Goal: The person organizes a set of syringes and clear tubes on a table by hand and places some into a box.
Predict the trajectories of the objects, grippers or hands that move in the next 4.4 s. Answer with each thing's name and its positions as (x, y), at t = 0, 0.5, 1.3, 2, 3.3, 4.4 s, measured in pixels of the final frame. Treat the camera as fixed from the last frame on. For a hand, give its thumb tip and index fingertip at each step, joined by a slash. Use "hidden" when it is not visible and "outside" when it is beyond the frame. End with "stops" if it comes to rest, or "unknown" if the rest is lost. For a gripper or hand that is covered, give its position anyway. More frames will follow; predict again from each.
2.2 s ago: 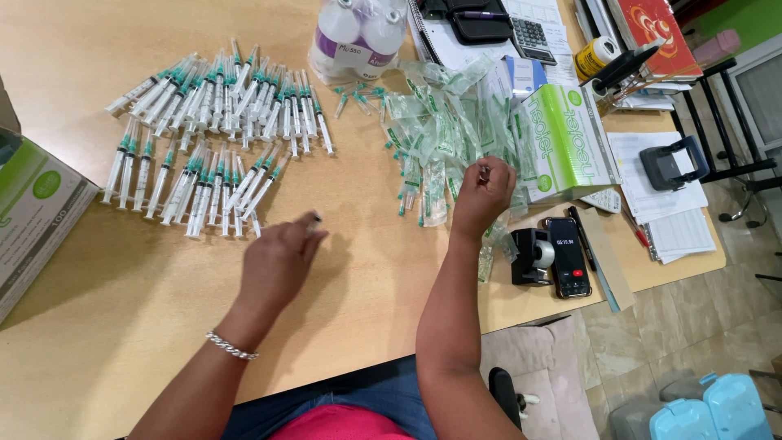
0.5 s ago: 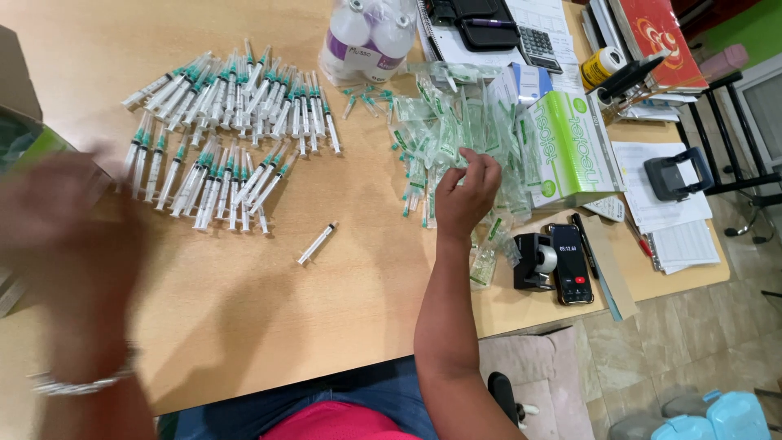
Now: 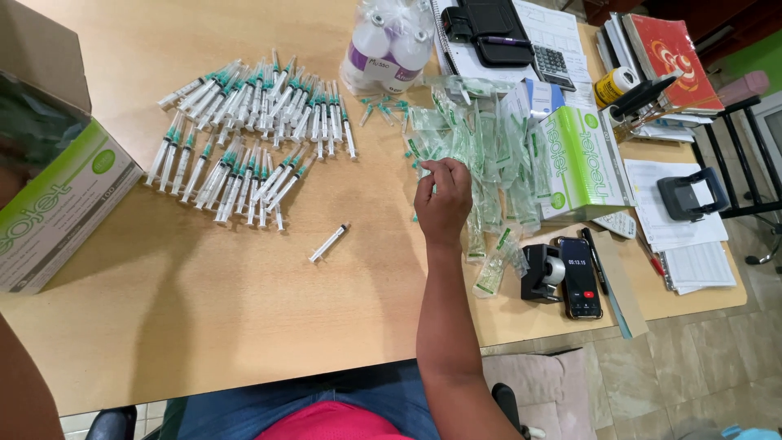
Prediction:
clear syringe without needle: hidden hidden (350, 209) (326, 220) (256, 182) (325, 225)
clear and green syringe wrapper: hidden hidden (358, 201) (330, 218) (314, 194) (505, 147)
right hand: (437, 173)/(422, 166) (421, 176)/(404, 170) (377, 187)/(384, 180) (341, 218)/(333, 207) (356, 195)/(360, 191) (490, 177)/(494, 164)

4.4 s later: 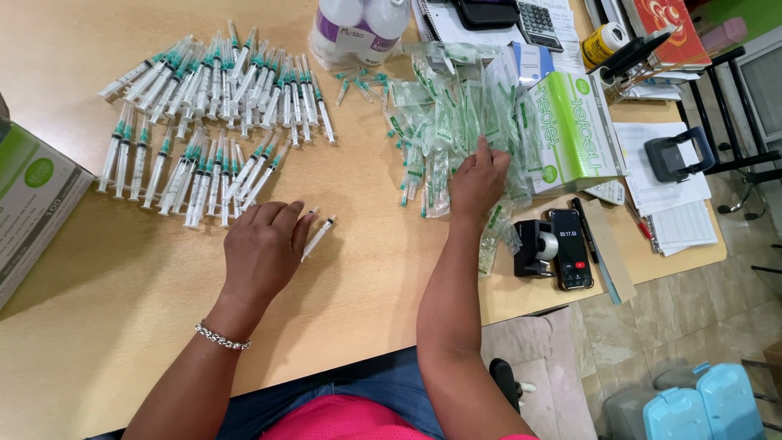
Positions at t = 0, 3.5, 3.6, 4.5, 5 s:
clear syringe without needle: (305, 219) (295, 234) stops
clear syringe without needle: hidden hidden outside (329, 194) (324, 203)
clear and green syringe wrapper: hidden hidden outside (326, 194) (326, 201)
right hand: (477, 152)/(481, 139) (446, 145)/(441, 138) (420, 148)/(413, 140) (352, 198)/(362, 190) (372, 166)/(364, 162)

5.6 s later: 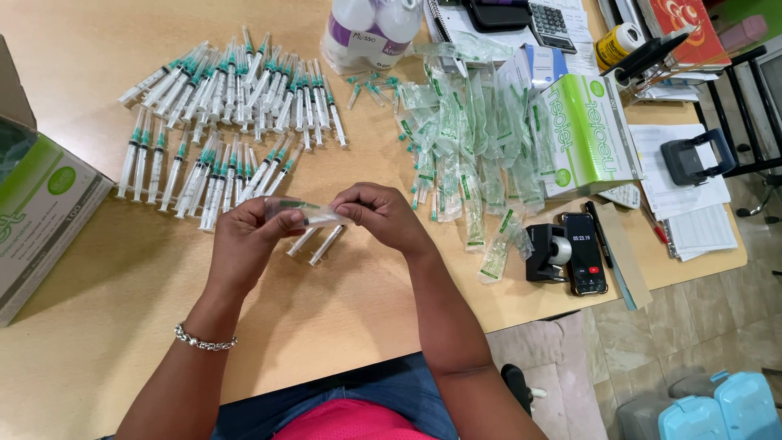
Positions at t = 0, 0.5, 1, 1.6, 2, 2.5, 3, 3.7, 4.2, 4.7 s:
clear syringe without needle: (313, 216) (318, 207) (314, 215) (306, 209) (308, 209) (194, 182) (306, 207) (308, 206) (298, 222) (298, 222)
clear and green syringe wrapper: (308, 213) (311, 203) (307, 214) (302, 224) (296, 210) (310, 188) (514, 130) (507, 125) hidden hidden
left hand: (298, 210)/(298, 208) (296, 209)/(293, 203) (308, 216)/(300, 220) (299, 232)/(291, 234) (310, 219)/(307, 212) (185, 175)/(190, 173) (299, 220)/(305, 206) (310, 217)/(305, 209) (279, 206)/(277, 193) outside
right hand: (336, 209)/(332, 204) (335, 209)/(334, 196) (329, 213)/(319, 203) (328, 202)/(311, 182) (323, 213)/(328, 202) (357, 191)/(359, 188) (513, 161)/(518, 167) (490, 161)/(490, 146) (503, 152)/(504, 150) (399, 164)/(397, 163)

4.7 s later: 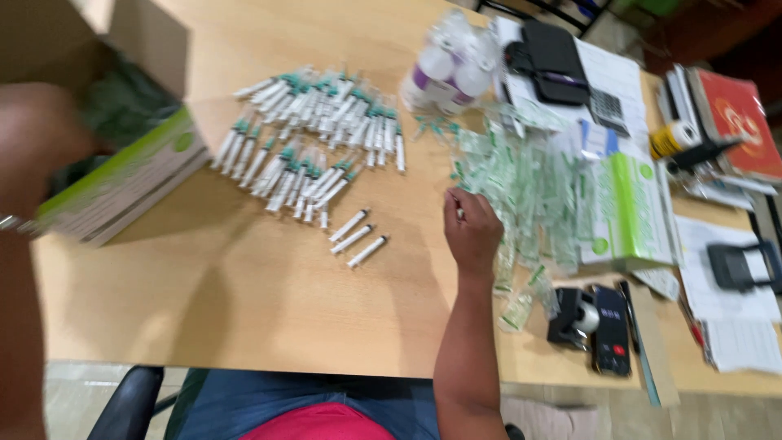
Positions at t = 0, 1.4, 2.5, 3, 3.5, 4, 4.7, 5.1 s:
clear syringe without needle: hidden (293, 141) (368, 219) (369, 225) (363, 214) (372, 203) (326, 183) (346, 207)
clear and green syringe wrapper: hidden (298, 140) (369, 210) (373, 219) (368, 215) (363, 207) (435, 156) (537, 169)
left hand: (112, 153)/(82, 152) (259, 159)/(267, 152) (349, 198)/(352, 200) (363, 216)/(354, 219) (362, 223)/(344, 231) (341, 189)/(357, 184) (333, 191)/(337, 174) (355, 221)/(358, 211)
right hand: (451, 193)/(449, 192) (414, 206)/(423, 181) (384, 223)/(385, 218) (374, 223)/(373, 209) (371, 209)/(365, 194) (388, 209)/(392, 204) (455, 189)/(452, 184) (539, 204)/(546, 206)

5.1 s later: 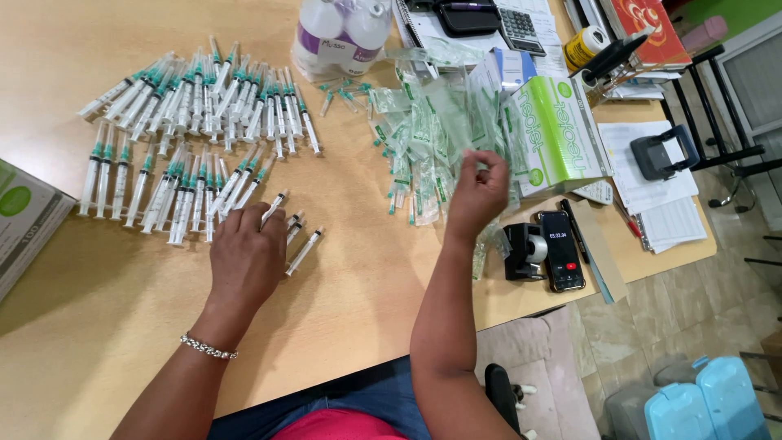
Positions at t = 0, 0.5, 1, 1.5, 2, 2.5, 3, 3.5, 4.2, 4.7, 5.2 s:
clear syringe without needle: hidden hidden hidden hidden hidden outside (181, 215) (279, 219) (282, 216) (285, 223) (283, 214)
clear and green syringe wrapper: (456, 120) (481, 133) (473, 125) hidden hidden hidden hidden hidden hidden hidden hidden
clear and green syringe wrapper: hidden hidden hidden hidden hidden outside (190, 217) (276, 216) (282, 213) (286, 223) (281, 216)
left hand: (280, 226)/(280, 214) (290, 227)/(289, 219) (291, 228)/(289, 220) (274, 218)/(270, 209) outside outside (145, 204)/(111, 188) (278, 224)/(261, 203) (263, 206)/(268, 218) (281, 234)/(277, 222) (269, 219)/(250, 233)
right hand: (467, 156)/(474, 157) (480, 169)/(481, 166) (466, 160)/(464, 145) (491, 156)/(492, 152) (333, 185)/(331, 185) (331, 190)/(328, 191) (308, 231)/(298, 197) (302, 224)/(292, 212) (300, 218)/(299, 206) (301, 220)/(296, 210) (296, 215)/(286, 204)

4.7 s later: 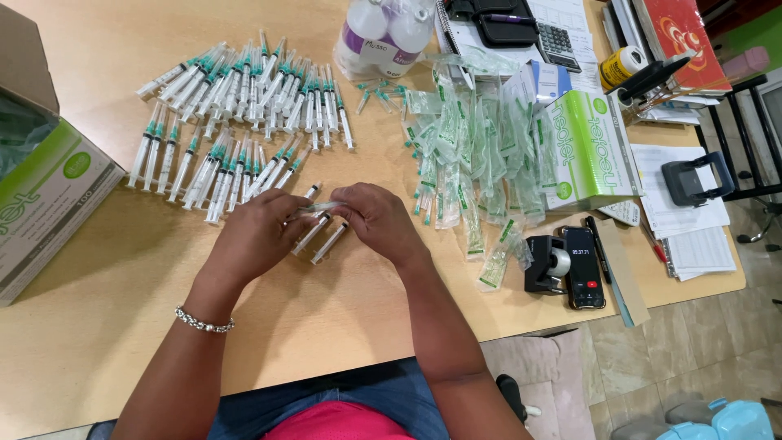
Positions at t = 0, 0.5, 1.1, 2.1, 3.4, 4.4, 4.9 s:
clear syringe without needle: (318, 209) (315, 201) (330, 183) (301, 190) stops
clear and green syringe wrapper: (318, 209) (313, 203) (310, 193) (403, 110) (506, 135) (499, 132) hidden
left hand: (312, 219)/(309, 208) (302, 204)/(282, 216) (279, 186)/(293, 179) (311, 198)/(293, 187) (302, 195)/(294, 195) stops
right hand: (333, 208)/(329, 198) (328, 203)/(319, 191) (345, 195)/(349, 189) (430, 158)/(439, 166) (499, 171)/(501, 169) (477, 159)/(486, 156) (493, 165)/(496, 154)

